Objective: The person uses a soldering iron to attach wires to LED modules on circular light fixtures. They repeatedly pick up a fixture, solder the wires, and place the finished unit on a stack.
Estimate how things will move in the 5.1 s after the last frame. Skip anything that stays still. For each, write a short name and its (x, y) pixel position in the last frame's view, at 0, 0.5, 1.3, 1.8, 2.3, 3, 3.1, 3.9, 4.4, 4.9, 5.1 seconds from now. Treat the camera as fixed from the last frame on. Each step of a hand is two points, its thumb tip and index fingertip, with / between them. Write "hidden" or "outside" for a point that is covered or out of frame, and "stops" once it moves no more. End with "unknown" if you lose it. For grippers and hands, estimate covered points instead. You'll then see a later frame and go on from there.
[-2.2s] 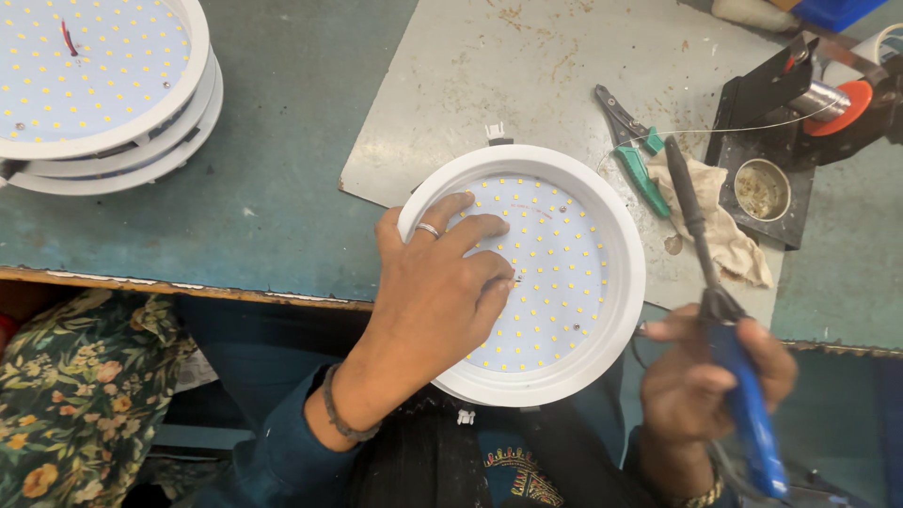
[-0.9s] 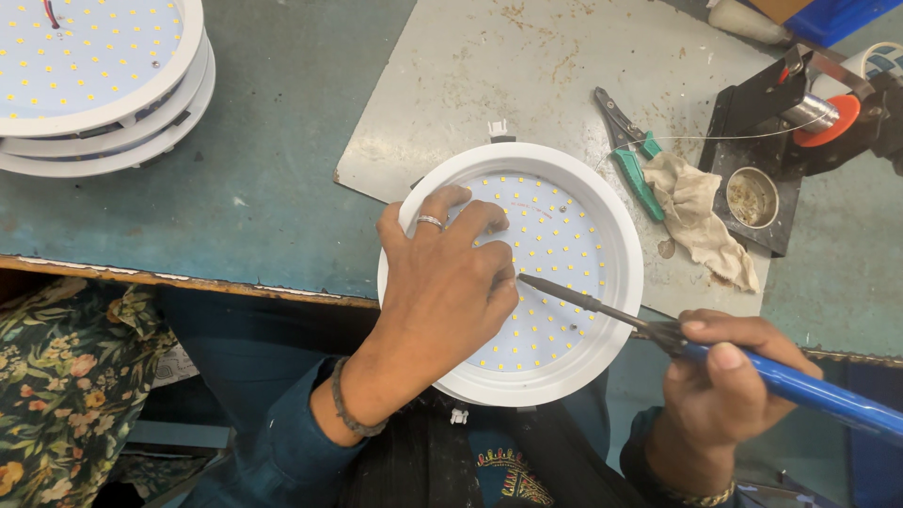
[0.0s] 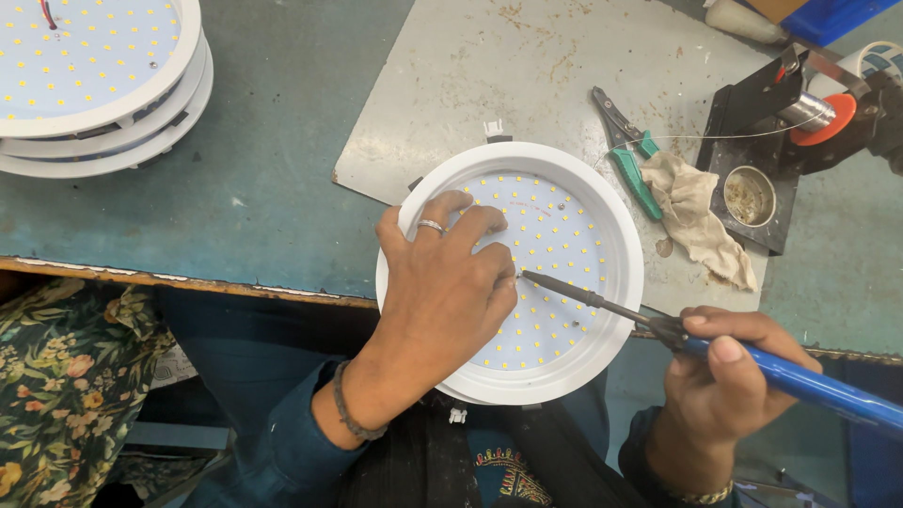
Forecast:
blue-handled soldering iron: (705, 346) (715, 348) (713, 354) (705, 351) (722, 344) (781, 282) (776, 269) (625, 263) (610, 271) stops
round white LED fixture: (509, 272) (510, 272) (509, 271) (509, 271) (511, 272) (514, 53) outside hidden hidden hidden hidden
round white LED fixture: hidden hidden hidden hidden hidden (497, 269) (497, 269) (514, 256) stops
left hand: (504, 279)/(498, 277) (502, 279)/(496, 282) (505, 277)/(498, 277) (504, 277)/(497, 279) (505, 281)/(498, 277) (385, 13)/outside outside (490, 252)/(498, 229) (488, 289)/(494, 263) (486, 300)/(508, 263) (490, 294)/(496, 259)
right hand: (726, 337)/(729, 332) (733, 346)/(742, 344) (734, 341)/(734, 340) (720, 342)/(721, 331) (763, 344)/(757, 331) (777, 346)/(770, 307) (768, 335)/(757, 301) (585, 301)/(628, 260) (570, 320)/(607, 283) stops

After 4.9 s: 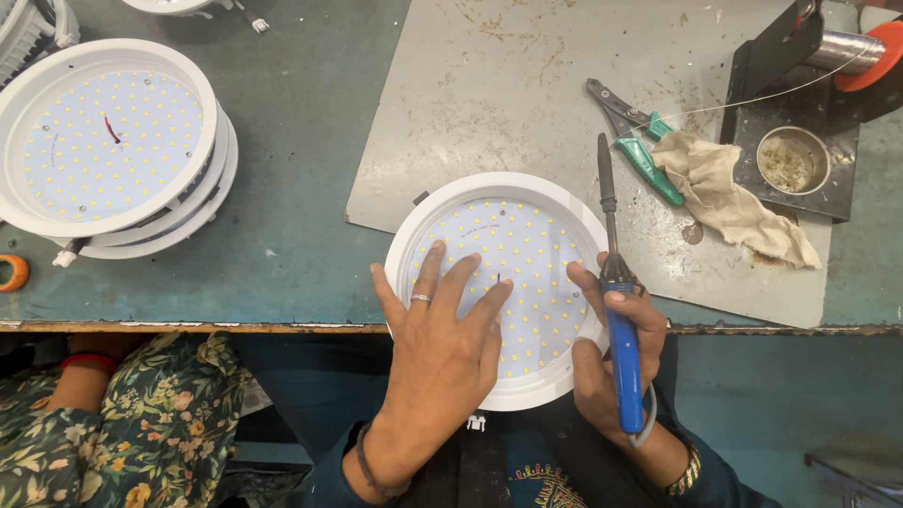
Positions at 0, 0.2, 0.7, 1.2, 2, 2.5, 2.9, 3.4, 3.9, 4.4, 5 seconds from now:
blue-handled soldering iron: (618, 284) (621, 285) (620, 287) (625, 292) (673, 301) (739, 349) (704, 353) (689, 351) (702, 350) (702, 349) (723, 347)
left hand: (489, 327)/(504, 288) (492, 321)/(494, 286) (509, 305)/(510, 287) (507, 300)/(502, 293) (504, 300)/(497, 298) (498, 304)/(489, 302) stops
right hand: (590, 338)/(610, 301) (589, 341)/(612, 300) (589, 343)/(612, 301) (593, 344)/(616, 311) (631, 344)/(681, 315) (797, 369)/(819, 336) (711, 345)/(689, 327) (681, 343)/(670, 325) (695, 342)/(680, 325) (704, 342)/(684, 327) (738, 339)/(763, 323)

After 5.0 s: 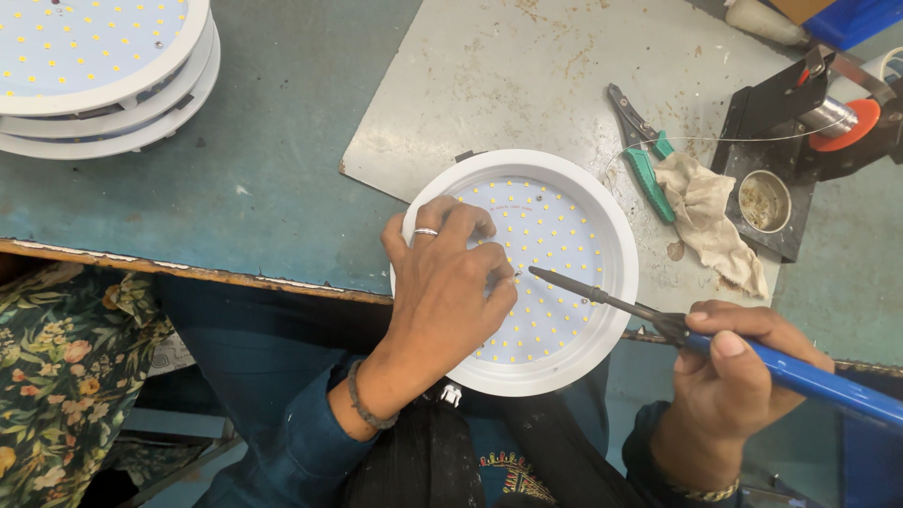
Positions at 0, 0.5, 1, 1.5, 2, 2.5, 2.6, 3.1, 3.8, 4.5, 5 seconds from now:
blue-handled soldering iron: (713, 344) (613, 293) (775, 232) (647, 281) (655, 259) (658, 276) (657, 276) (657, 274) (659, 274) (668, 285) (766, 302)
left hand: (507, 283)/(501, 280) (467, 342)/(457, 300) (590, 364)/(649, 314) (505, 266)/(524, 258) (506, 283)/(495, 281) (497, 287)/(501, 283) (496, 291)/(501, 287) (500, 293)/(498, 290) (498, 275)/(483, 280) (493, 272)/(486, 272) (494, 270)/(484, 269)
right hand: (731, 338)/(748, 327) (580, 351)/(605, 319) (749, 296)/(767, 259) (570, 325)/(642, 292) (585, 315)/(651, 275) (584, 319)/(650, 296) (583, 320)/(649, 297) (580, 320)/(647, 295) (581, 319)/(648, 294) (585, 323)/(668, 302) (768, 372)/(812, 326)

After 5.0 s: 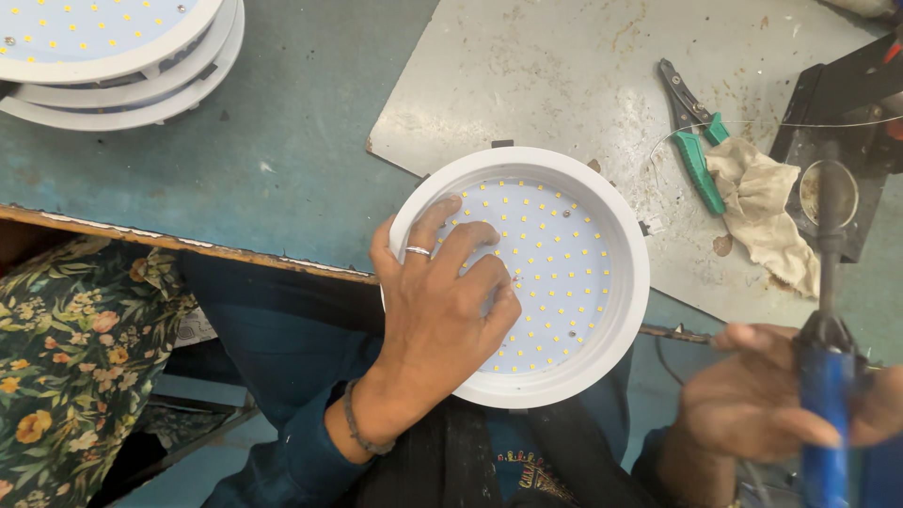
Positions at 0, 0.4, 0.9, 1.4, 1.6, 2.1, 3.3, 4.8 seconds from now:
blue-handled soldering iron: (825, 339) (726, 383) (711, 375) (727, 369) (719, 370) (715, 367) (727, 371) (661, 346)
left hand: (507, 285)/(496, 284) (507, 292)/(495, 291) (501, 294)/(493, 291) (504, 293)/(492, 294) (504, 294)/(492, 295) (505, 295)/(492, 299) (502, 295)/(492, 297) outside
right hand: (818, 422)/(881, 373) (756, 382)/(772, 391) (708, 369)/(712, 343) (733, 348)/(744, 366) (717, 337)/(724, 357) (716, 345)/(719, 354) (735, 340)/(742, 364) (672, 381)/(674, 338)

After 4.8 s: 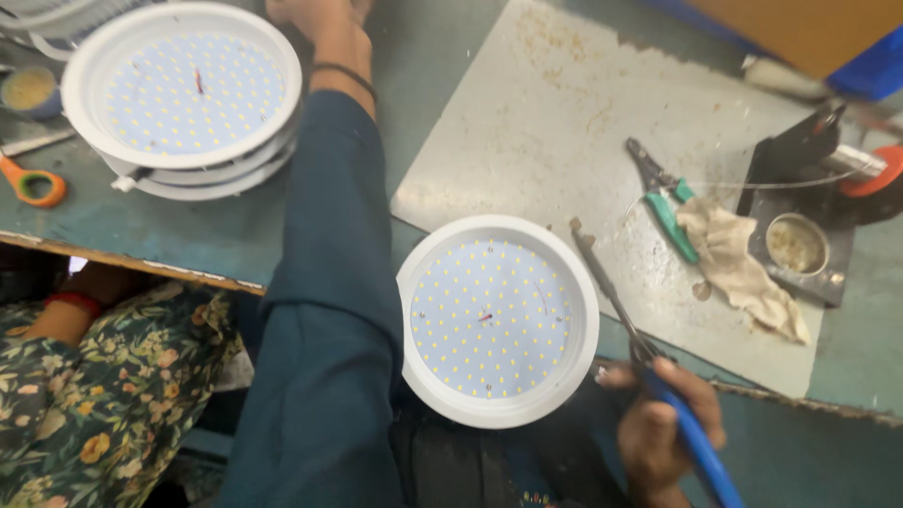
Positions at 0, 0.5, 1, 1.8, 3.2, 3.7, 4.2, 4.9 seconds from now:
blue-handled soldering iron: (653, 375) (623, 323) (604, 246) (649, 290) (625, 336) (617, 335) (614, 342) (675, 366)
round white LED fixture: (492, 320) (506, 324) (512, 340) (522, 318) (523, 310) stops
left hand: outside (489, 232)/(500, 213) (481, 351)/(496, 346) (506, 315)/(514, 318) (513, 326)/(520, 324) (520, 324)/(519, 319) (519, 318)/(512, 317) (508, 315)/(502, 312)
right hand: (663, 408)/(666, 369) (579, 359)/(609, 333) (583, 313)/(590, 259) (593, 332)/(637, 285) (601, 371)/(618, 348) (598, 371)/(609, 349) (596, 370)/(605, 357) (655, 399)/(687, 367)

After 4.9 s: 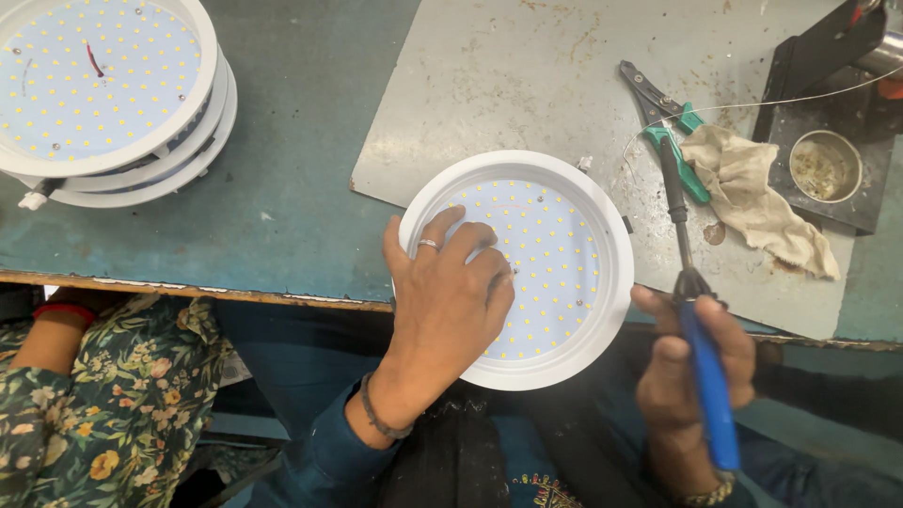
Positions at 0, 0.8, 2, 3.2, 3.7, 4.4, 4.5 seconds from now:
blue-handled soldering iron: (694, 303) (696, 340) (696, 336) (700, 338) (721, 296) (655, 270) (613, 258)
left hand: (505, 276)/(498, 273) (496, 276)/(488, 269) (494, 279)/(485, 269) (494, 274)/(485, 267) (471, 338)/(455, 301) (435, 240)/(452, 189) (494, 237)/(521, 201)
right hand: (675, 342)/(707, 302) (709, 325)/(679, 318) (699, 314)/(678, 314) (696, 314)/(692, 315) (747, 299)/(717, 283) (625, 319)/(649, 268) (570, 307)/(604, 269)

